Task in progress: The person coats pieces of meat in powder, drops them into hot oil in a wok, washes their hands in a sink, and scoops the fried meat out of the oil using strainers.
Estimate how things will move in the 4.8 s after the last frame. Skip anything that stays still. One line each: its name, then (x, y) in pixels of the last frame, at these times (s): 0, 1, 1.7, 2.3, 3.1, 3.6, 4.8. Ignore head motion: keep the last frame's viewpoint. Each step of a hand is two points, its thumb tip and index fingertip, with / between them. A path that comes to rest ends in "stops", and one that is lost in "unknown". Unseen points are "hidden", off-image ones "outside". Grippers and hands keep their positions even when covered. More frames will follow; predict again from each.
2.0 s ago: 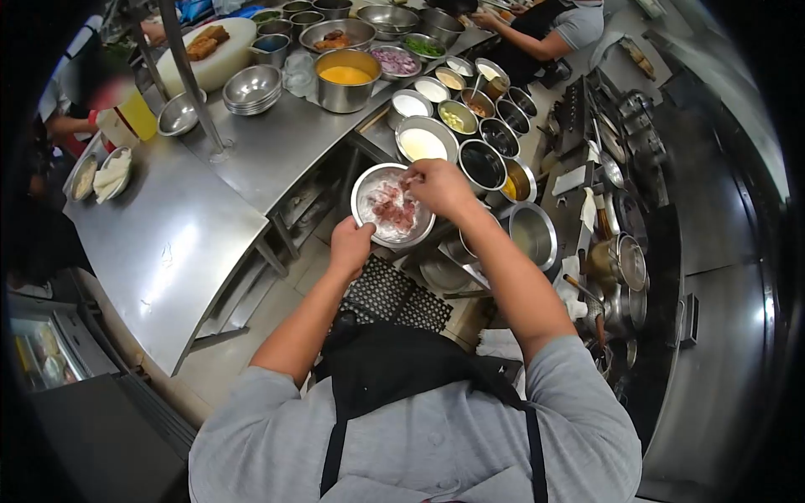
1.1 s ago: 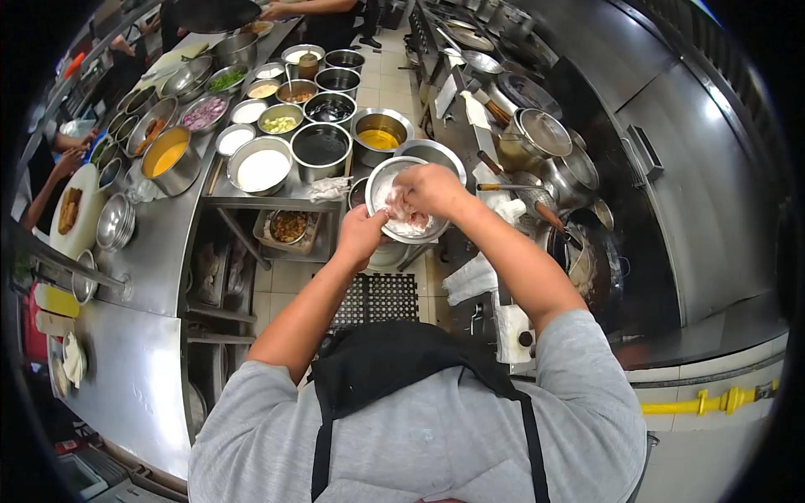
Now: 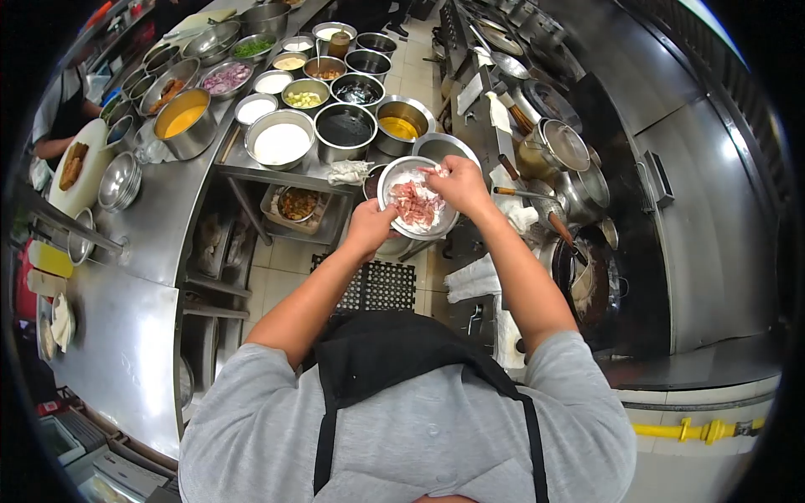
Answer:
steel bowl with white powder: (419, 197) (419, 200) (404, 203) (391, 200) (554, 252) (556, 256) (579, 251)
meat pieces: (415, 204) (417, 203) (401, 207) (387, 205) (551, 252) (553, 257) (575, 250)
left hand: (397, 208)/(401, 206) (398, 213)/(402, 209) (385, 212)/(388, 211) (371, 210)/(376, 209) (540, 250)/(541, 251) (542, 249)/(544, 251) (566, 244)/(565, 248)
right hand: (428, 183)/(443, 181) (437, 190)/(434, 186) (422, 189)/(426, 189) (421, 173)/(415, 176) (619, 258)/(619, 259) (630, 271)/(629, 276) (617, 264)/(616, 262)

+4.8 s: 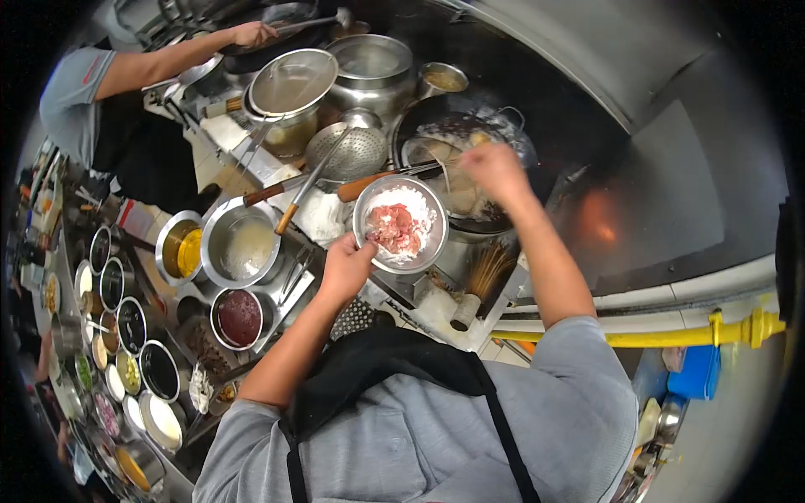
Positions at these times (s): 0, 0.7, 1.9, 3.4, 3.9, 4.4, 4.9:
steel bowl with white powder: (400, 224) (432, 202) (433, 212) (442, 213) (412, 218) (438, 217) (443, 202)
meat pieces: (394, 228) (426, 207) (430, 220) (438, 228) (410, 235) (434, 232) (434, 211)
left hand: (374, 242)/(380, 242) (409, 217)/(416, 216) (408, 223)/(414, 221) (416, 222)/(423, 220) (389, 232)/(396, 232) (413, 230)/(419, 228) (418, 212)/(426, 210)
right hand: (469, 166)/(467, 160) (439, 207)/(432, 197) (471, 163)/(468, 155) (474, 188)/(484, 181) (506, 156)/(507, 155) (460, 222)/(466, 219) (470, 192)/(473, 188)

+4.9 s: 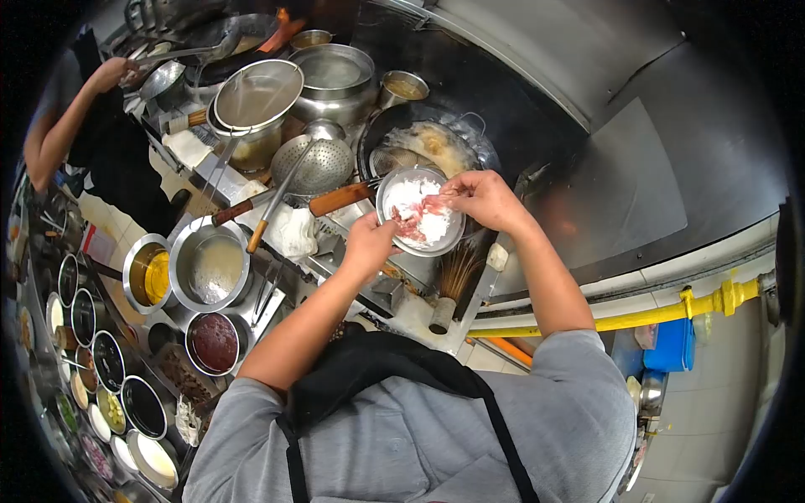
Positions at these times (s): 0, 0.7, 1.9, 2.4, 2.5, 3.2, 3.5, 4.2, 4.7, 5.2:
steel bowl with white powder: (420, 211) (433, 216) (402, 233) (420, 230) (421, 229) (401, 222) (385, 224) (418, 203) (363, 197) (416, 209)
meat pieces: (413, 220) (425, 221) (398, 257) (424, 246) (426, 242) (403, 245) (386, 249) (415, 226) (363, 225) (412, 228)
left hand: (397, 223)/(404, 220) (412, 228)/(418, 225) (377, 247)/(384, 246) (393, 240)/(399, 239) (394, 239)/(401, 238) (379, 238)/(384, 237) (362, 243)/(368, 241) (393, 215)/(399, 212) (346, 216)/(350, 211) (387, 225)/(394, 226)
right hand: (447, 200)/(449, 196) (440, 207)/(445, 204) (466, 147)/(466, 143) (445, 226)/(443, 217) (444, 222)/(444, 217) (469, 149)/(469, 150) (457, 135)/(453, 137) (467, 160)/(468, 151) (434, 124)/(432, 121) (418, 225)/(420, 216)

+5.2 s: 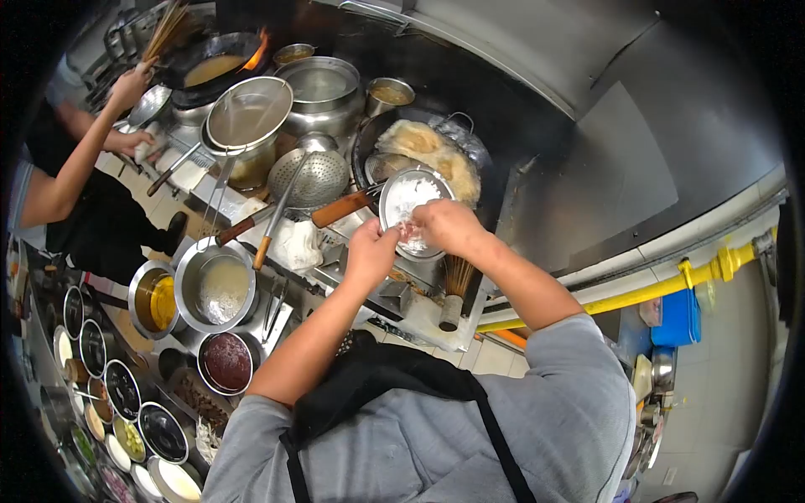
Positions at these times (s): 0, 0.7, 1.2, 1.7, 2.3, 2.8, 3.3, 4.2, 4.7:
steel bowl with white powder: (418, 211) (422, 204) (386, 218) (416, 221) (384, 251) (454, 360) (519, 386) (570, 280) (576, 274)
meat pieces: (411, 231) (414, 226) (383, 242) (437, 159) stops
left hand: (392, 229)/(398, 230) (404, 219)/(409, 214) (371, 236)/(375, 232) (391, 242)/(398, 241) (375, 273)/(377, 270) (444, 373)/(444, 373) (526, 391)/(521, 392) (578, 283)/(571, 283) (617, 234)/(613, 233)
right hand: (422, 226)/(422, 217) (441, 186)/(445, 186) (462, 134)/(463, 131) (407, 239)/(410, 234) (459, 149)/(460, 144) (501, 358)/(506, 343) (563, 388)/(568, 372) (616, 384)/(618, 382) (612, 296)/(611, 296)

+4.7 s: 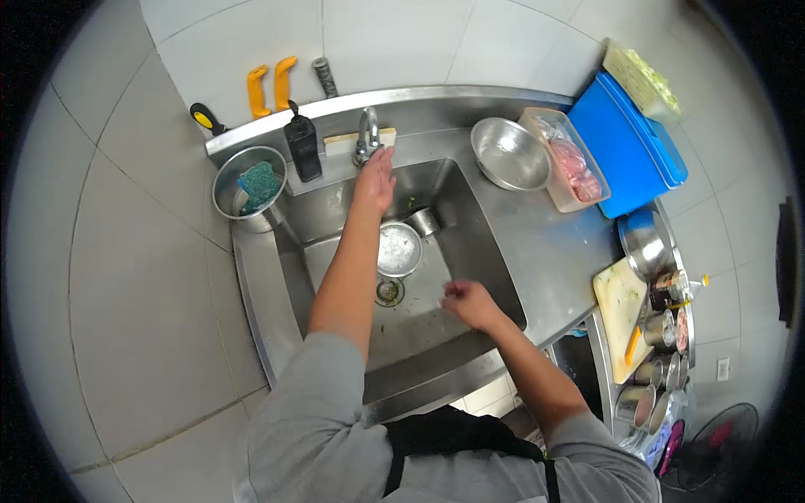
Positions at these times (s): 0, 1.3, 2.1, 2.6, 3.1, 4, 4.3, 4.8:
fine mesh strainer with metal handle: (80, 449) (80, 449) (80, 449) (80, 449) (80, 449) (73, 385) (92, 375) (103, 354)
left hand: (382, 164)/(384, 158) (404, 419)/(366, 408) outside outside outside outside (263, 479)/(265, 479) outside
right hand: (443, 302)/(449, 287) (386, 176)/(385, 166) outside outside outside outside/(138, 494) outside/(157, 485) (160, 467)/(149, 449)

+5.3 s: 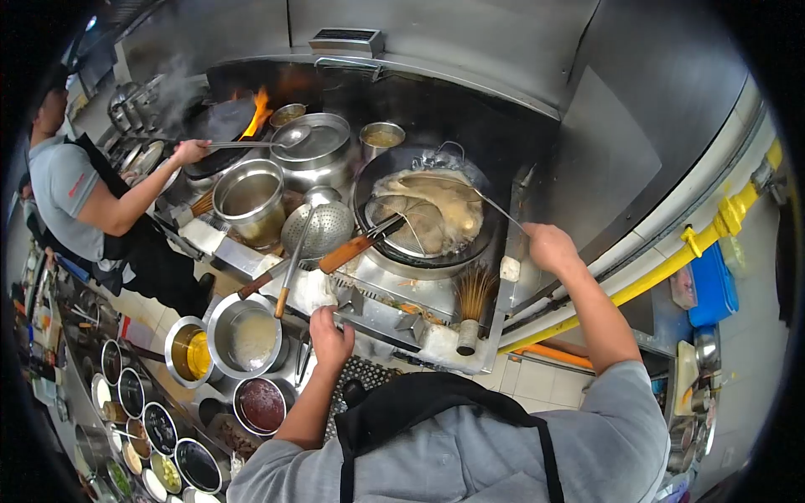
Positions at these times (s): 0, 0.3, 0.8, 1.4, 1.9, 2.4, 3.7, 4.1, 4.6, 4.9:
meat pieces: (447, 201) (447, 201) (447, 201) (447, 201) (447, 201) (447, 201) (447, 201) (417, 184) (454, 195) (435, 201)
fine mesh strainer with metal handle: (440, 191) (431, 184) (441, 162) (443, 165) (427, 176) hidden (475, 204) (424, 184) (465, 179) (476, 159)
left hand: (345, 324)/(334, 308) (342, 271)/(333, 246) (333, 319)/(327, 300) (345, 478)/(339, 478) (339, 480)/(341, 484) unknown
right hand: (539, 243)/(528, 230) (508, 237)/(498, 225) (525, 237)/(515, 226) (502, 235)/(496, 222) (502, 251)/(499, 235) unknown

